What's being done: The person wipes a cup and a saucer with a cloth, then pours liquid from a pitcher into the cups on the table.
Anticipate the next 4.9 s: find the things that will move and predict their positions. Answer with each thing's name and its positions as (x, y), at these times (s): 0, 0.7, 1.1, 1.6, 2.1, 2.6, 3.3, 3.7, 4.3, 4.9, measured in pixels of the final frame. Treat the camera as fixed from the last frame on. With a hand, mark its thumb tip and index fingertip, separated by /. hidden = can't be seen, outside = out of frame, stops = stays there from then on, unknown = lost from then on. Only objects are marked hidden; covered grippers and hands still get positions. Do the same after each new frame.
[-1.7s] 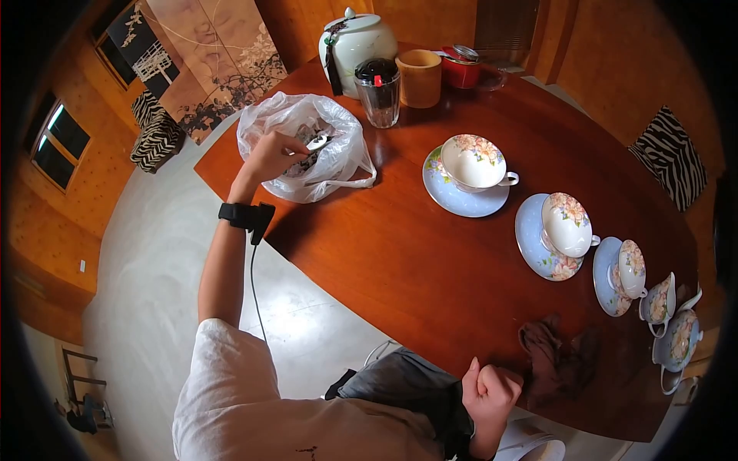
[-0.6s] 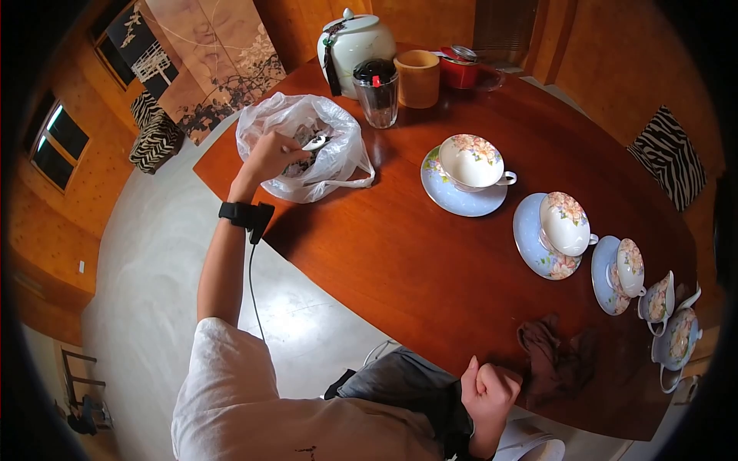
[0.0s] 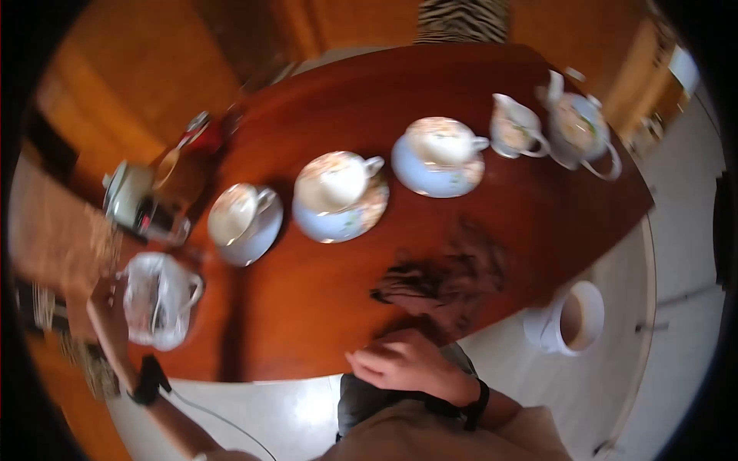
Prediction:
porcelain teapot lid with knob: (588, 111) (586, 110) (588, 112) (624, 120) (643, 143) (637, 137) (596, 108) (589, 106) stops
left hand: (119, 282)/(120, 282) (548, 129)/(529, 111) (577, 105)/(562, 94) (587, 99)/(577, 96) (588, 103)/(588, 102) (597, 105)/(593, 98) (474, 408)/(484, 399) (456, 408)/(456, 398) (446, 402)/(452, 394) (432, 411)/(441, 404)
right hand: (358, 362)/(366, 363) (595, 110)/(601, 105) (597, 107)/(595, 100) (632, 112)/(630, 112) (651, 139)/(650, 135) (645, 131)/(644, 128) (603, 102)/(603, 98) (596, 101)/(597, 97) (576, 120)/(575, 119) (415, 300)/(451, 302)

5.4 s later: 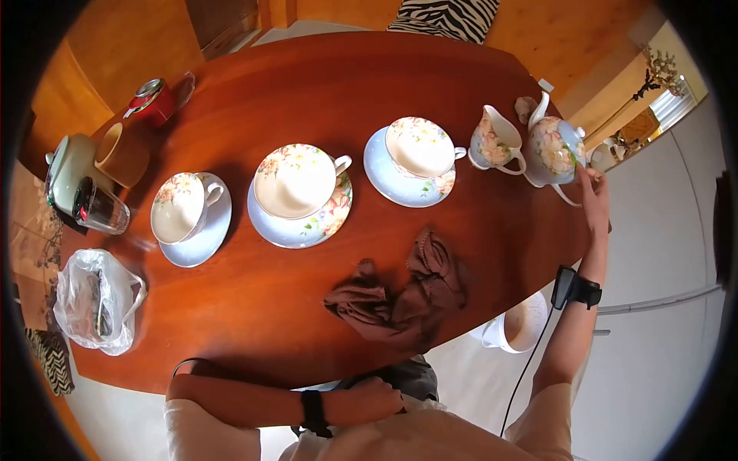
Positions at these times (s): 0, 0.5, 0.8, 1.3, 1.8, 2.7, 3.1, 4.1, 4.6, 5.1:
floral porcelain teapot: (551, 151) (556, 166) (553, 194) (546, 231) (544, 232) (535, 222) (534, 217) (545, 215) (558, 209) (564, 203)
porcelain teapot lid with knob: (572, 138) (577, 154) (578, 182) (576, 221) (574, 221) (563, 200) (560, 191) (568, 177) (579, 166) (583, 157)
right hand: (582, 168)/(586, 170) (584, 190)/(573, 195) (593, 229)/(581, 260) (589, 278)/(574, 309) (587, 283)/(570, 314) (592, 258)/(579, 292) (593, 246)/(585, 282) (615, 222)/(614, 259) (627, 200)/(630, 236) (633, 189)/(632, 226)

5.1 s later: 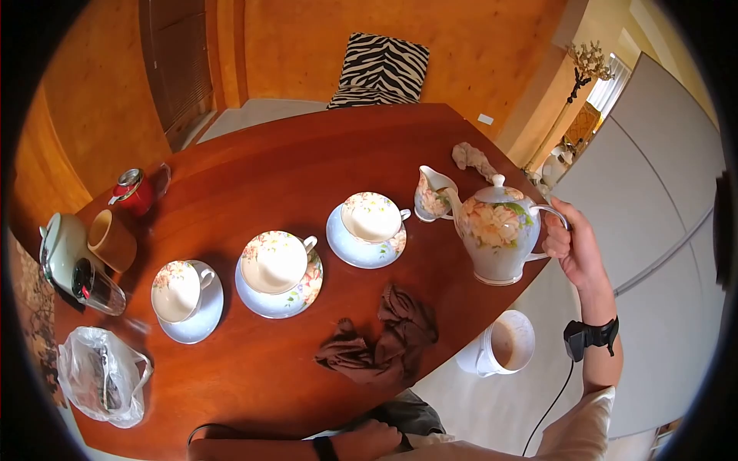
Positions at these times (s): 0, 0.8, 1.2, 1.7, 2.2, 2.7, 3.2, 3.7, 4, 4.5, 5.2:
right hand: (555, 197)/(562, 226) (553, 190)/(557, 214) stops

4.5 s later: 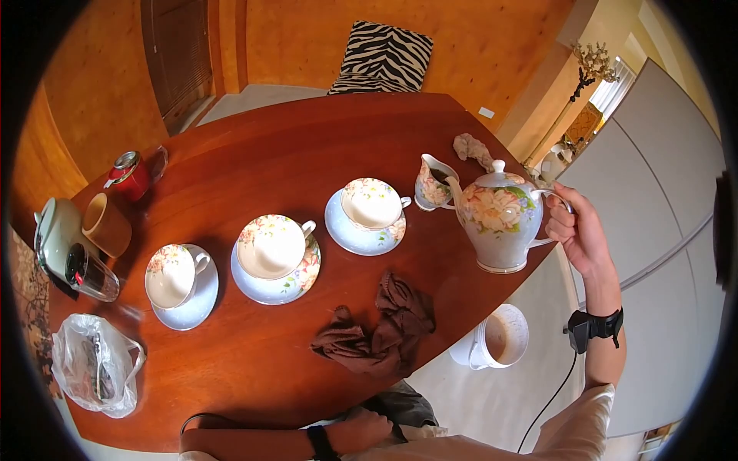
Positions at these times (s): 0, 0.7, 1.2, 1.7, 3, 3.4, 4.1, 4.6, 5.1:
floral porcelain teapot: (500, 219) (500, 219) (499, 219) (500, 220) (498, 227) (495, 235) (491, 238) (497, 249) (502, 248)
porcelain teapot lid with knob: (499, 176) (499, 176) (498, 176) (498, 177) (503, 186) (504, 201) (503, 211) (515, 232) (517, 230)
right hand: (559, 181)/(558, 204) (559, 182)/(559, 204) (559, 181)/(558, 206) (562, 179)/(557, 206) (559, 199)/(561, 227) (556, 225)/(552, 254) (553, 240)/(547, 274) (546, 270)/(540, 297) (536, 271)/(526, 286)

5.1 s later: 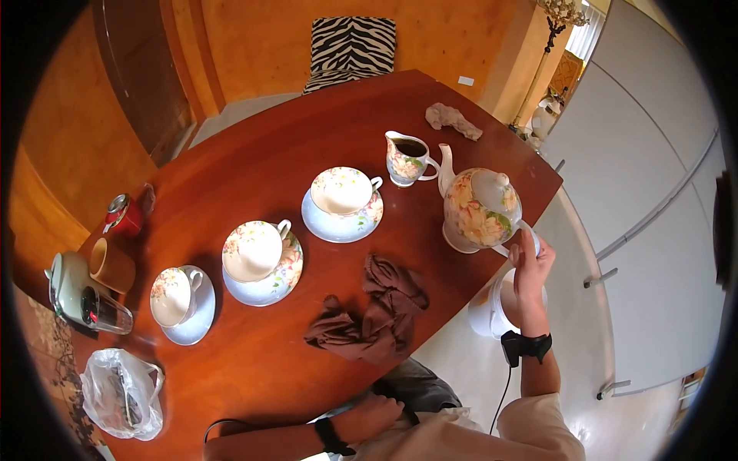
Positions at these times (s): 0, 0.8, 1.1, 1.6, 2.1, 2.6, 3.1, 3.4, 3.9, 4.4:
floral porcelain teapot: (480, 210) (481, 160) (472, 142) stops
porcelain teapot lid with knob: (496, 189) (492, 138) (482, 121) stops
small floral porcelain pitcher: (406, 159) (406, 159) (406, 159) (406, 159) (406, 159) (407, 161) (409, 162) (412, 161) (399, 173) (383, 191)
right hand: (525, 229)/(517, 246) (512, 166)/(506, 183) (499, 145)/(495, 158) (448, 162)/(454, 152) (436, 156)/(434, 173) (428, 159)/(432, 180) (432, 159)/(438, 180) (438, 155)/(444, 178) (433, 160)/(447, 189) (420, 173)/(433, 202)

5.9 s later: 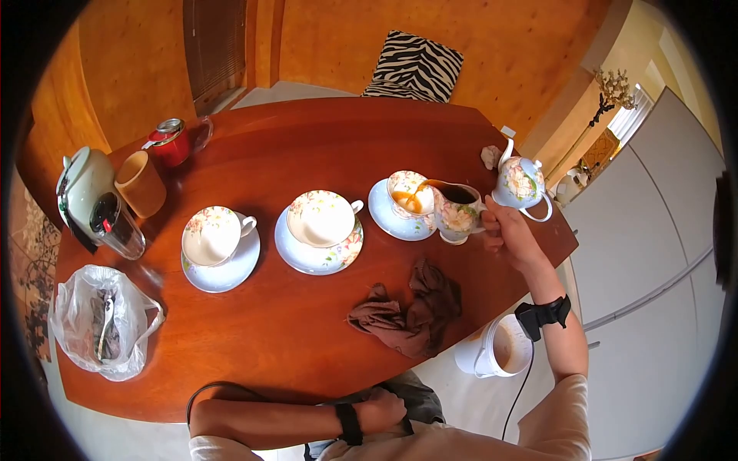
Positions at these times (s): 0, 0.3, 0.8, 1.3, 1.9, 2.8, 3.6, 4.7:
small floral porcelain pitcher: (457, 212) (458, 212) (459, 214) (459, 215) (458, 216) (457, 208) (395, 216) (375, 223)
right hand: (490, 195)/(494, 223) (489, 193)/(495, 221) (489, 193)/(494, 219) (489, 191)/(492, 216) (486, 192)/(490, 217) (493, 198)/(495, 226) (440, 198)/(446, 232) (396, 192)/(415, 222)

